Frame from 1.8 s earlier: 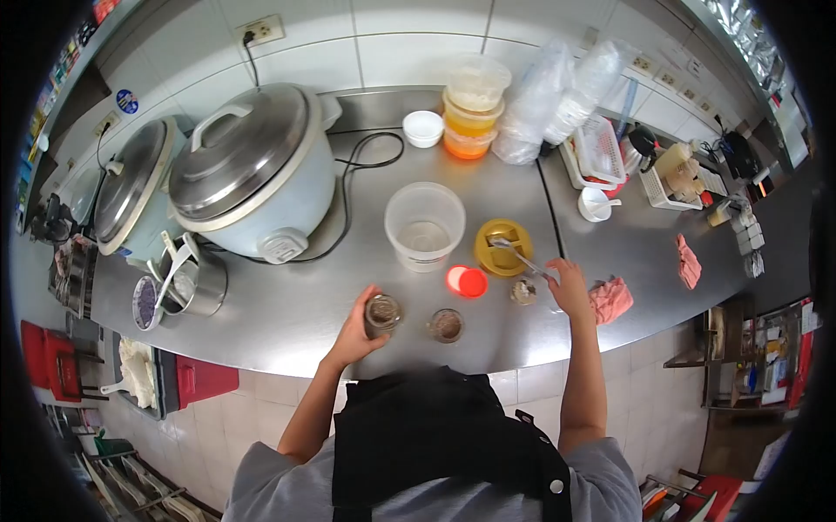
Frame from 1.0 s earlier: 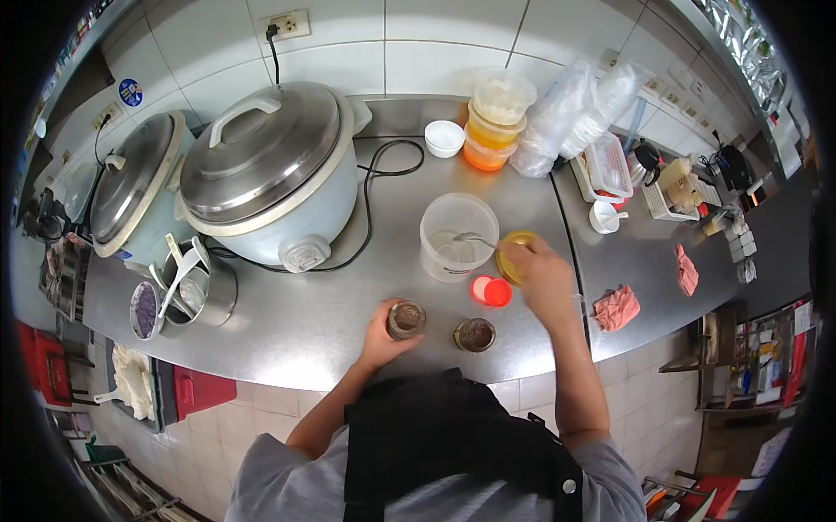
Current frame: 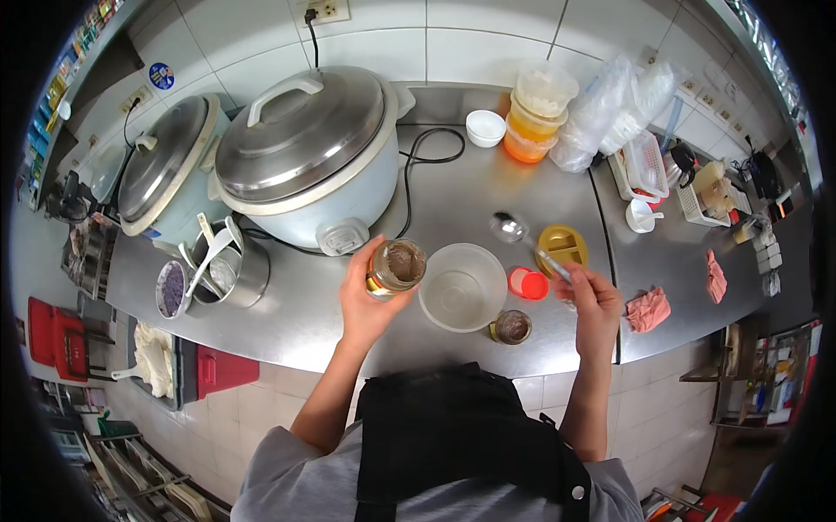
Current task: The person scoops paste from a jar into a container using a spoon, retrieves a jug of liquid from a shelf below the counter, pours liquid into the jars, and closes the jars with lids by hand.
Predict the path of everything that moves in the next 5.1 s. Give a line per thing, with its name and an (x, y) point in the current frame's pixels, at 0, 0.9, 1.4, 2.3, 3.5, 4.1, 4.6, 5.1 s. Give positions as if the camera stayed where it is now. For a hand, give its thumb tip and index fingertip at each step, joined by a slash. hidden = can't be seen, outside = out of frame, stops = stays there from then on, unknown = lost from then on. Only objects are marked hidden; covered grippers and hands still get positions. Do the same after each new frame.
glass paste jar with orange-yellow label: (395, 268) (425, 269) (439, 272) (437, 268) (409, 264) (431, 268) (419, 265) (414, 262)
metal spoon: (533, 247) (466, 290) (493, 277) (503, 275) (520, 270) (490, 288) (520, 295) (513, 280)
left hand: (412, 285)/(378, 239) (441, 291)/(414, 238) (440, 292)/(436, 244) (431, 284)/(431, 240) (415, 281)/(402, 238) (424, 284)/(431, 239) (415, 277)/(414, 236) (419, 278)/(401, 237)
right hand: (570, 274)/(560, 266) (488, 351)/(488, 328) (535, 278)/(509, 281) (561, 255)/(533, 269) (587, 273)/(566, 274) (524, 311)/(516, 306) (574, 309)/(557, 308) (581, 276)/(563, 286)

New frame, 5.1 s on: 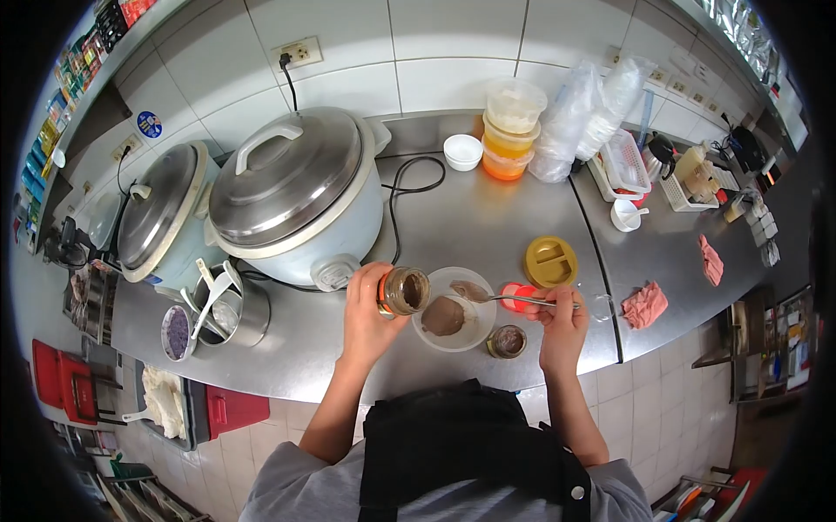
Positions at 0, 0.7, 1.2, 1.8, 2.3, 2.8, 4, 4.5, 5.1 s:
glass paste jar with orange-yellow label: (402, 291) (410, 302) (411, 298) (426, 291) (418, 287) (399, 283) (392, 288) stops
metal spoon: (499, 298) (442, 318) (444, 318) (482, 300) (491, 295) (462, 323) (466, 326) (487, 308) (491, 303)
left hand: (410, 305)/(388, 269) (433, 321)/(401, 271) (422, 316)/(407, 269) (426, 308)/(420, 264) (419, 301)/(411, 260) (402, 296)/(389, 257) (400, 304)/(380, 262) (404, 303)/(382, 262) (407, 304)/(380, 263)
right hand: (564, 285)/(548, 297) (471, 343)/(464, 337) (481, 347)/(477, 348) (529, 285)/(506, 296) (557, 280)/(537, 289) (478, 335)/(477, 329) (484, 336)/(485, 333) (519, 315)/(508, 319) (537, 310)/(522, 315)

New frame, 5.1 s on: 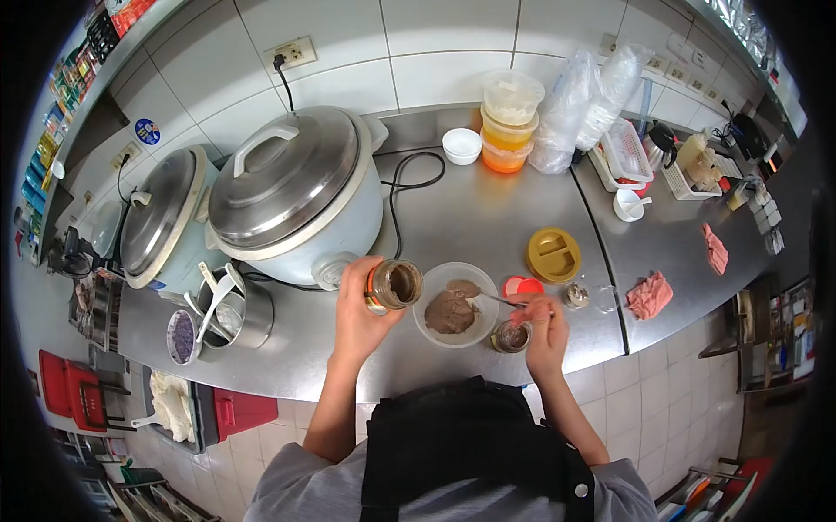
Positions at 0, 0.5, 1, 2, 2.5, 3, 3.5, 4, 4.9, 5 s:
glass paste jar with orange-yellow label: (393, 286) (411, 290) (403, 295) (431, 290) (425, 283) (424, 285) (414, 283) (415, 282) (414, 287) (420, 288)
metal spoon: (492, 298) (454, 312) (419, 303) (483, 300) (486, 298) (498, 308) (476, 323) (488, 312) (485, 298) (466, 304)
left hand: (408, 301)/(379, 260) (429, 303)/(393, 263) (438, 305)/(384, 270) (437, 304)/(420, 264) (420, 296)/(423, 263) (411, 295)/(426, 267) (404, 294)/(414, 263) (404, 295)/(408, 258) (420, 309)/(416, 259) (422, 309)/(422, 259)
right hand: (539, 303)/(524, 309) (477, 340)/(485, 328) (437, 351)/(437, 340) (523, 289)/(502, 293) (540, 286)/(519, 290) (561, 296)/(541, 301) (483, 340)/(484, 332) (523, 318)/(514, 321) (546, 308)/(530, 312) (516, 323)/(501, 325)

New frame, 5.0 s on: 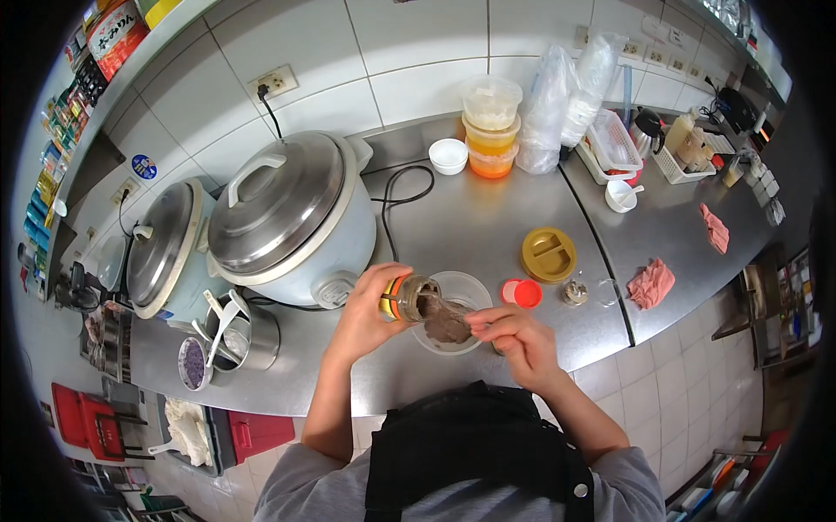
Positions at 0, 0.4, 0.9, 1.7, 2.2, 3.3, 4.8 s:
glass paste jar with orange-yellow label: (410, 299) (410, 290) (408, 291) (402, 294) (391, 300) (407, 297) (390, 292)
metal spoon: (452, 311) (466, 307) (474, 325) (420, 313) (401, 323) (449, 295) (492, 292)
left hand: (415, 320)/(409, 272) (408, 308)/(409, 266) (407, 308)/(406, 266) (439, 307)/(383, 273) (437, 296)/(363, 290) (425, 312)/(393, 275) (416, 302)/(370, 272)
right hand: (502, 325)/(489, 329) (524, 322)/(515, 325) (501, 330)/(497, 332) (446, 364)/(433, 342) (423, 356)/(414, 343) (473, 284)/(457, 281) (575, 285)/(554, 287)

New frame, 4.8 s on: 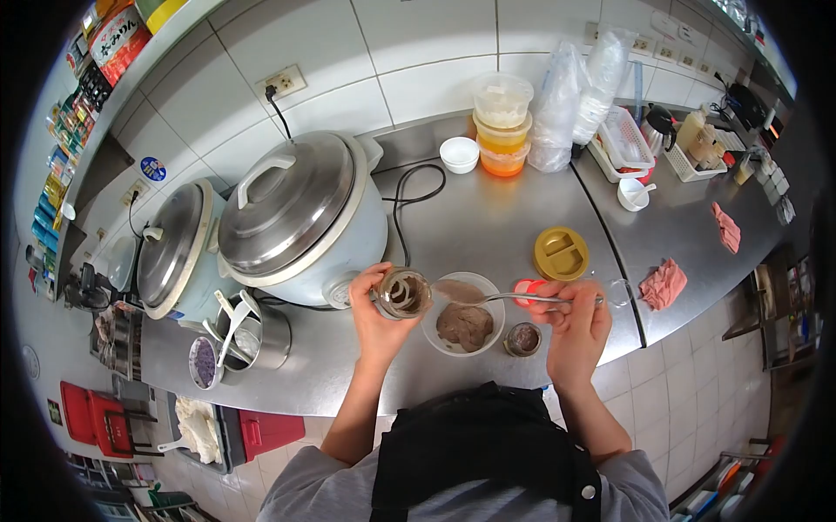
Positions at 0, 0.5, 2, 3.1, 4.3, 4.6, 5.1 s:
glass paste jar with orange-yellow label: (401, 294) (400, 313) (392, 298) (403, 334) stops
glass jar of brown paste: (522, 341) (522, 341) (522, 341) (522, 341) (513, 355) (482, 352) (407, 284)
metal spoon: (503, 295) (423, 326) (471, 293) (473, 304) (490, 277) (514, 258) (512, 254)
left hand: (427, 303)/(381, 273) (409, 336)/(408, 279) (408, 318)/(397, 272) (466, 353)/(410, 311) (514, 375)/(522, 333) (492, 382)/(498, 326) (428, 297)/(401, 253)
right hand: (587, 289)/(566, 291) (456, 366)/(446, 359) (532, 265)/(513, 272) (491, 298)/(487, 295) (516, 273)/(510, 274) (565, 248)/(550, 251) (582, 245)/(563, 249)

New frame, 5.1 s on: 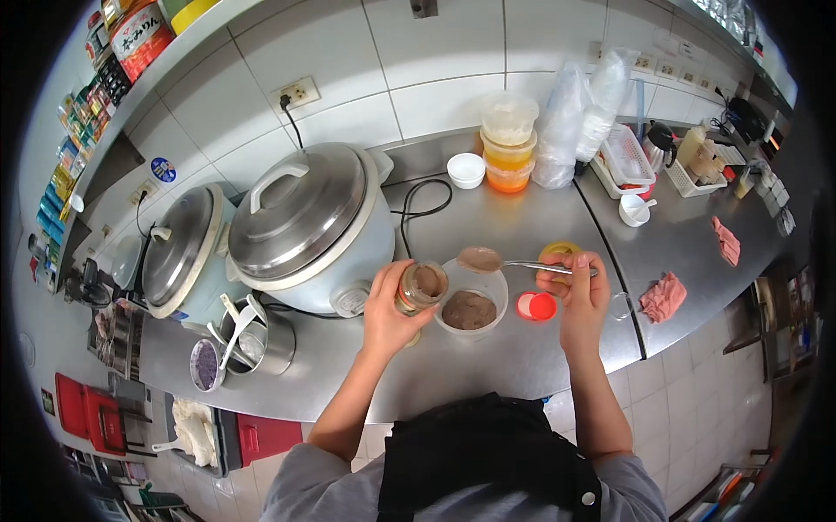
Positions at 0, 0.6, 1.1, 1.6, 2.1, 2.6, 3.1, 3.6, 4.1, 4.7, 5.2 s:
glass jar of brown paste: (421, 287) (431, 287) (431, 283) (435, 280) (443, 276) (425, 274) (421, 278) (435, 282) (436, 284) (433, 272) (417, 265)
metal spoon: (517, 264) (463, 290) (470, 300) (469, 281) (491, 281) (515, 286) (510, 291) (476, 294) (460, 300) (483, 289) (500, 278)
left hand: (435, 305)/(411, 262) (439, 305)/(422, 259) (436, 301)/(423, 257) (439, 300)/(425, 255) (437, 297)/(432, 252) (416, 293)/(421, 253) (416, 295)/(411, 255) (433, 300)/(418, 259) (436, 302)/(424, 260) (433, 296)/(426, 256) (422, 292)/(411, 252)
right hand: (584, 255)/(566, 260) (506, 310)/(497, 309) (508, 325)/(507, 325) (505, 299)/(500, 297) (544, 268)/(526, 273) (561, 280)/(550, 285) (560, 284)/(545, 290) (514, 305)/(506, 306) (487, 325)/(478, 323) (530, 279)/(507, 283) (563, 272)/(544, 275)

